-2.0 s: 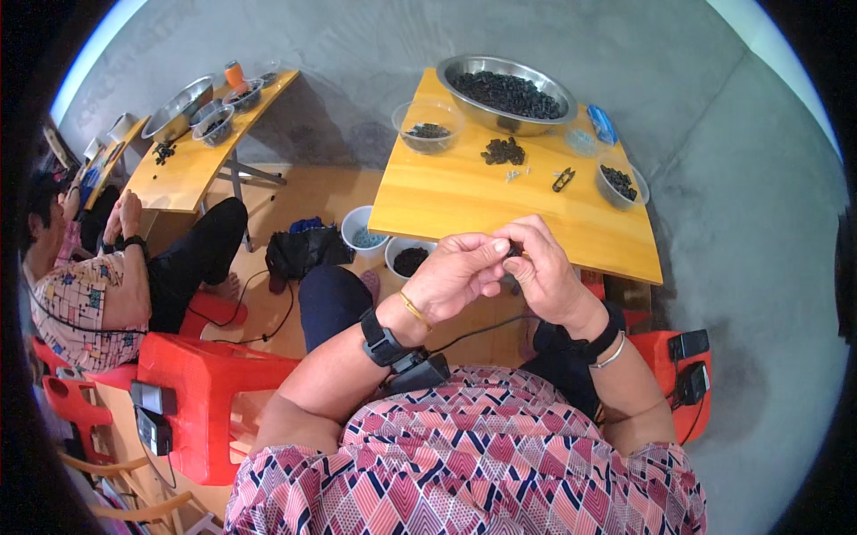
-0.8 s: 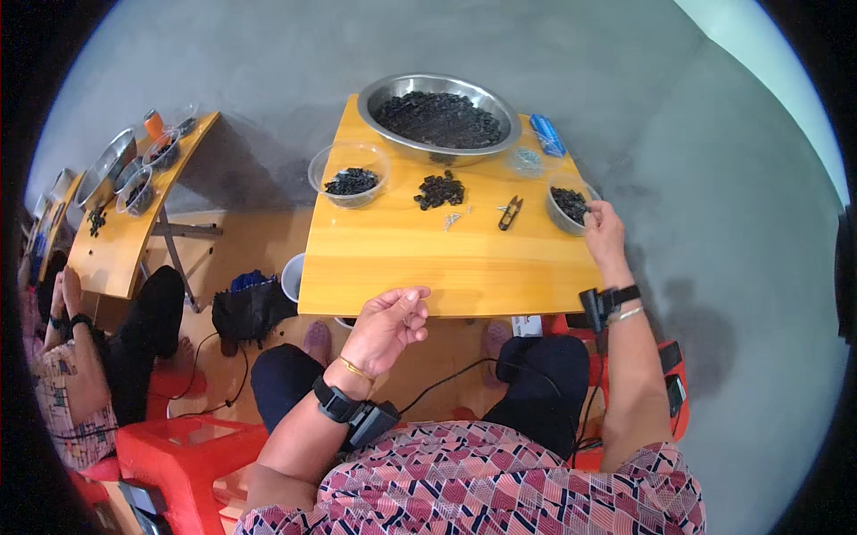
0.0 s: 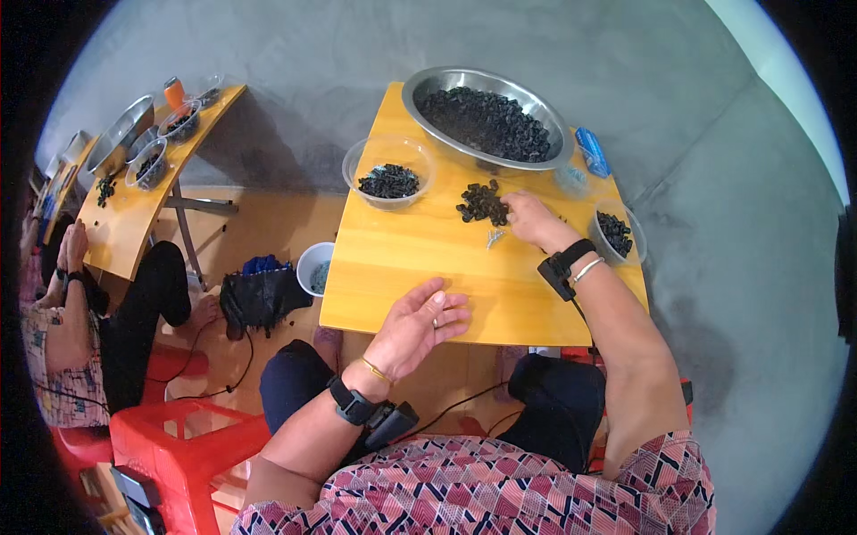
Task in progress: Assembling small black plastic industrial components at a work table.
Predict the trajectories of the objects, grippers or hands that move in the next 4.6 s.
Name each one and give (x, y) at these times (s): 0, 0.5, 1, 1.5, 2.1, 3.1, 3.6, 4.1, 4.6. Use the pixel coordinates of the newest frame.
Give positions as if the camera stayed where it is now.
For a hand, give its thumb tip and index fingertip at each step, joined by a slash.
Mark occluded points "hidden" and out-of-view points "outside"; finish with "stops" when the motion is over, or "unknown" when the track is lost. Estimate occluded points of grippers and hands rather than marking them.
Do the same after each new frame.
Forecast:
black plastic housing: hidden (474, 238) (474, 238) (474, 238) (474, 238) (467, 271) (462, 297) (459, 325) (487, 338)
small metal spring: hidden hidden (522, 290) (522, 290) hidden hidden hidden hidden (530, 343)
left hand: (438, 295)/(444, 283) (435, 290)/(444, 283) (436, 283)/(447, 278) (441, 289)/(449, 281) (444, 291)/(451, 283) (470, 246)/(465, 238) (463, 315)/(474, 291) (462, 348)/(477, 322) (492, 366)/(501, 345)
right hand: (509, 216)/(502, 201) (554, 230)/(552, 222) (549, 266)/(548, 250) (520, 269)/(522, 264) (509, 276)/(511, 273) (524, 298)/(525, 290) (528, 290)/(529, 284) (535, 294)/(535, 289) (545, 356)/(549, 348)

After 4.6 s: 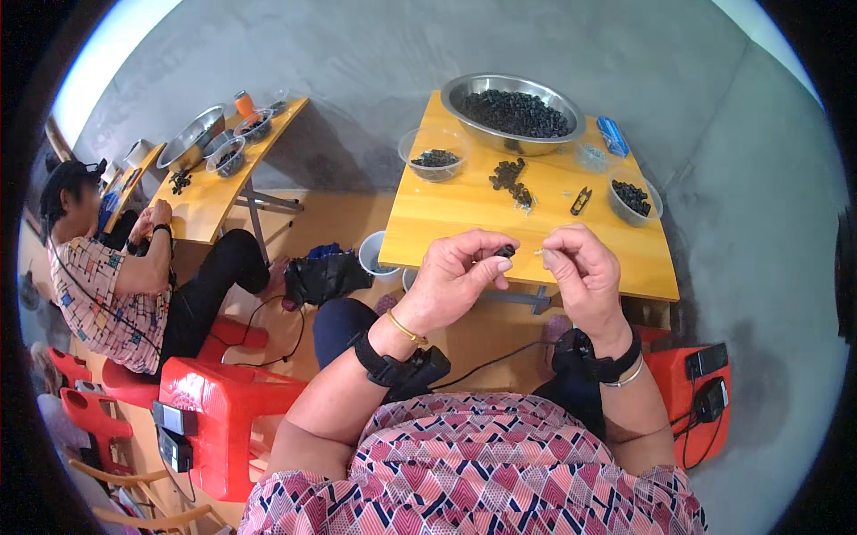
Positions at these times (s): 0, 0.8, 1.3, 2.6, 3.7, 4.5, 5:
black plastic housing: (505, 251) (518, 272) (521, 272) (478, 252) (514, 269) (514, 272) (512, 276)
small metal spring: (538, 251) (527, 272) hidden hidden hidden hidden hidden
black plastic plunger: hidden hidden hidden (526, 199) (537, 260) (532, 264) (529, 278)
left hand: (506, 266)/(513, 251) (517, 279)/(522, 271) (517, 280)/(524, 271) (477, 263)/(482, 257) (507, 274)/(516, 264) (510, 275)/(522, 262) (501, 276)/(514, 265)
right hand: (548, 254)/(549, 247) (535, 271)/(534, 267) (544, 272)/(541, 264) (532, 201)/(532, 197) (543, 268)/(543, 259) (538, 274)/(540, 263) (535, 288)/(538, 271)

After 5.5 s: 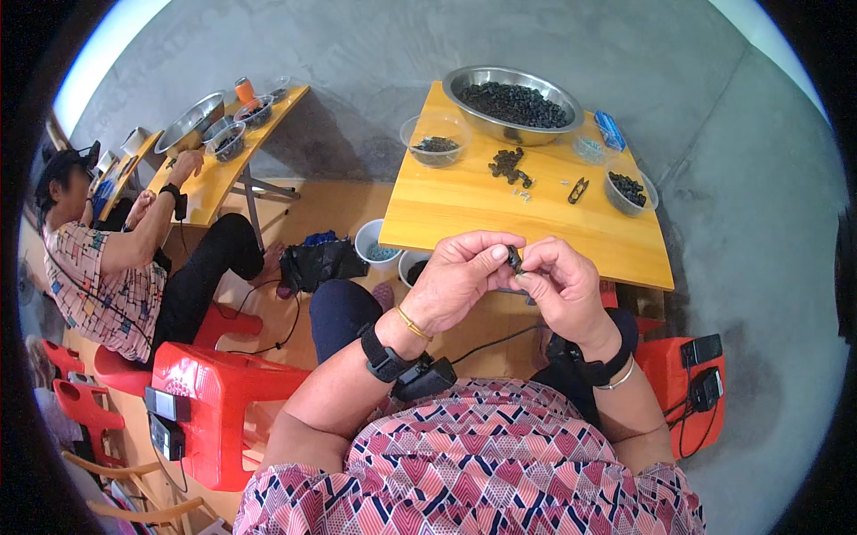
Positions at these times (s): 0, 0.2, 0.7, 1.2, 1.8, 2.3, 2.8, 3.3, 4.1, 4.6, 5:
left hand: (502, 250)/(521, 242) (510, 249)/(524, 232) (507, 255)/(520, 259) (505, 250)/(511, 266) (506, 248)/(513, 266) (507, 249)/(514, 267) (517, 255)/(521, 272) (516, 257)/(520, 271) (509, 249)/(509, 270) (510, 250)/(515, 270) (517, 252)/(527, 267)
right hand: (523, 277)/(527, 265) (524, 278)/(527, 256) (531, 282)/(522, 246) (528, 280)/(521, 245) (528, 276)/(530, 252) (528, 274)/(532, 269) (536, 280)/(525, 245) (529, 282)/(522, 252) (525, 273)/(531, 256) (528, 275)/(531, 268) (530, 275)/(528, 243)

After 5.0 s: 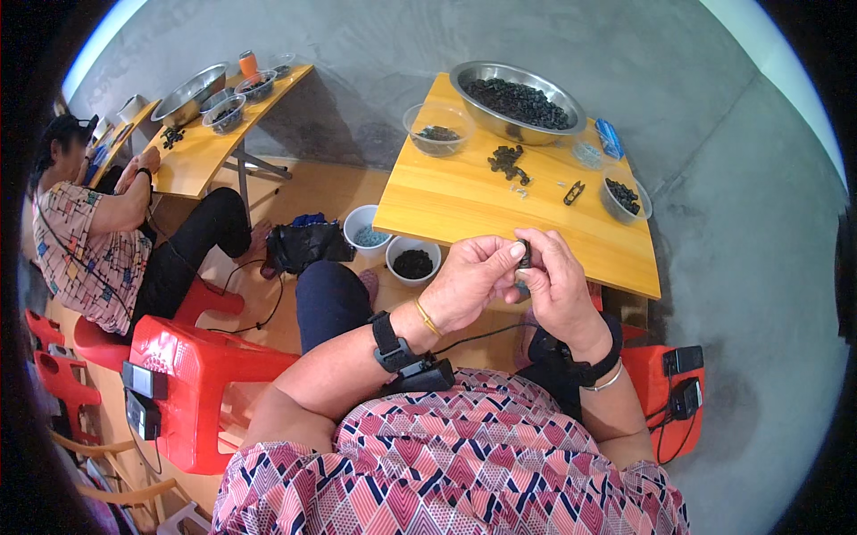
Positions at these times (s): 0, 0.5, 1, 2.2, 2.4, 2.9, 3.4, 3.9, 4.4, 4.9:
left hand: (515, 247)/(524, 262) (508, 246)/(511, 263) (501, 236)/(509, 251) (468, 236)/(479, 241) stops
right hand: (526, 271)/(527, 238) (519, 271)/(519, 240) (526, 255)/(526, 239) (560, 192)/(558, 179) (534, 190)/(529, 181) (521, 182)/(519, 176) (523, 177)/(518, 175) (544, 195)/(541, 193) (525, 173)/(526, 170) (518, 173)/(523, 172)

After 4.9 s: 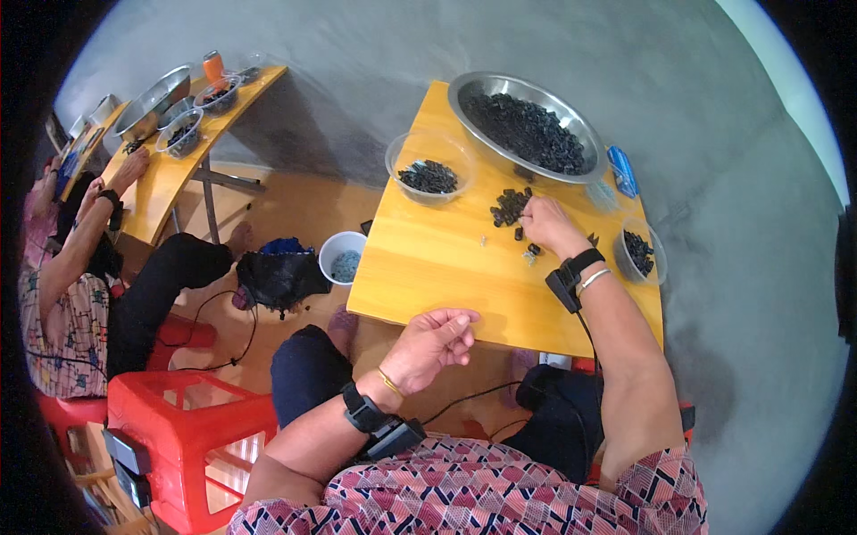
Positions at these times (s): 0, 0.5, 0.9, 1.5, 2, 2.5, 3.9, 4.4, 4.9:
black plastic housing: hidden hidden hidden hidden (501, 231) (503, 231) (497, 266) (492, 260) (497, 266)
left hand: (463, 316)/(476, 319) (466, 319)/(479, 322) (452, 301)/(454, 288) (488, 285)/(463, 232) (517, 296)/(511, 248) (498, 234)/(497, 223) (493, 274)/(497, 268) (491, 265)/(499, 256) (496, 270)/(505, 260)
right hand: (523, 217)/(528, 214) (522, 209)/(525, 211) (505, 163)/(505, 162) (509, 235)/(501, 220) (545, 287)/(543, 277) (517, 313)/(516, 303) (517, 309)/(519, 293) (525, 308)/(525, 293) (539, 247)/(539, 240)

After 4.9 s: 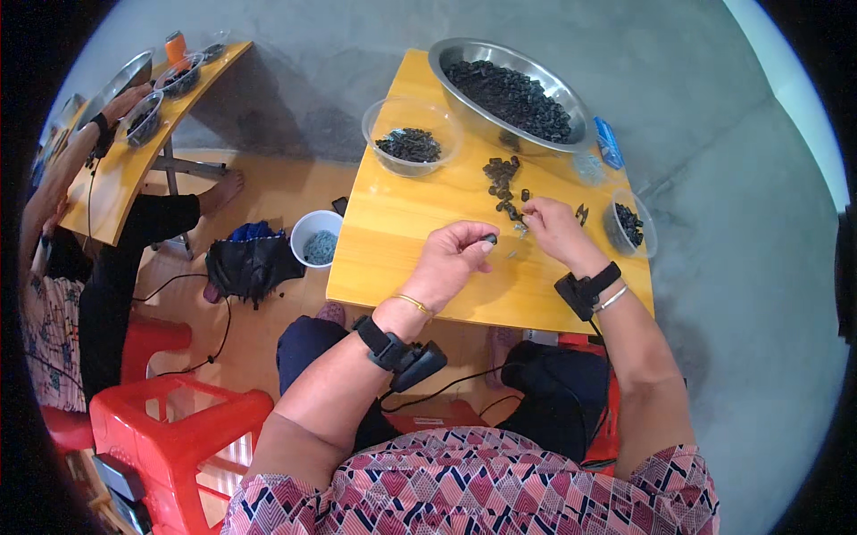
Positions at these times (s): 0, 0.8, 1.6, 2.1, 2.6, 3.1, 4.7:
black plastic housing: (490, 239) (482, 255) (469, 228) (477, 234) (485, 241) stops
small black plastic piece: (522, 218) (527, 258) (533, 229) (536, 210) stops
left hand: (488, 244)/(497, 233) (474, 258)/(479, 252) (470, 235)/(471, 225) (477, 239)/(482, 226) (485, 248)/(490, 234) (489, 249)/(494, 239) (490, 247)/(496, 239)
right hand: (529, 218)/(529, 211) (529, 265)/(528, 255) (531, 214)/(531, 210) (517, 253)/(516, 246) (509, 239)/(505, 234) (511, 239)/(508, 233) (498, 251)/(495, 237)

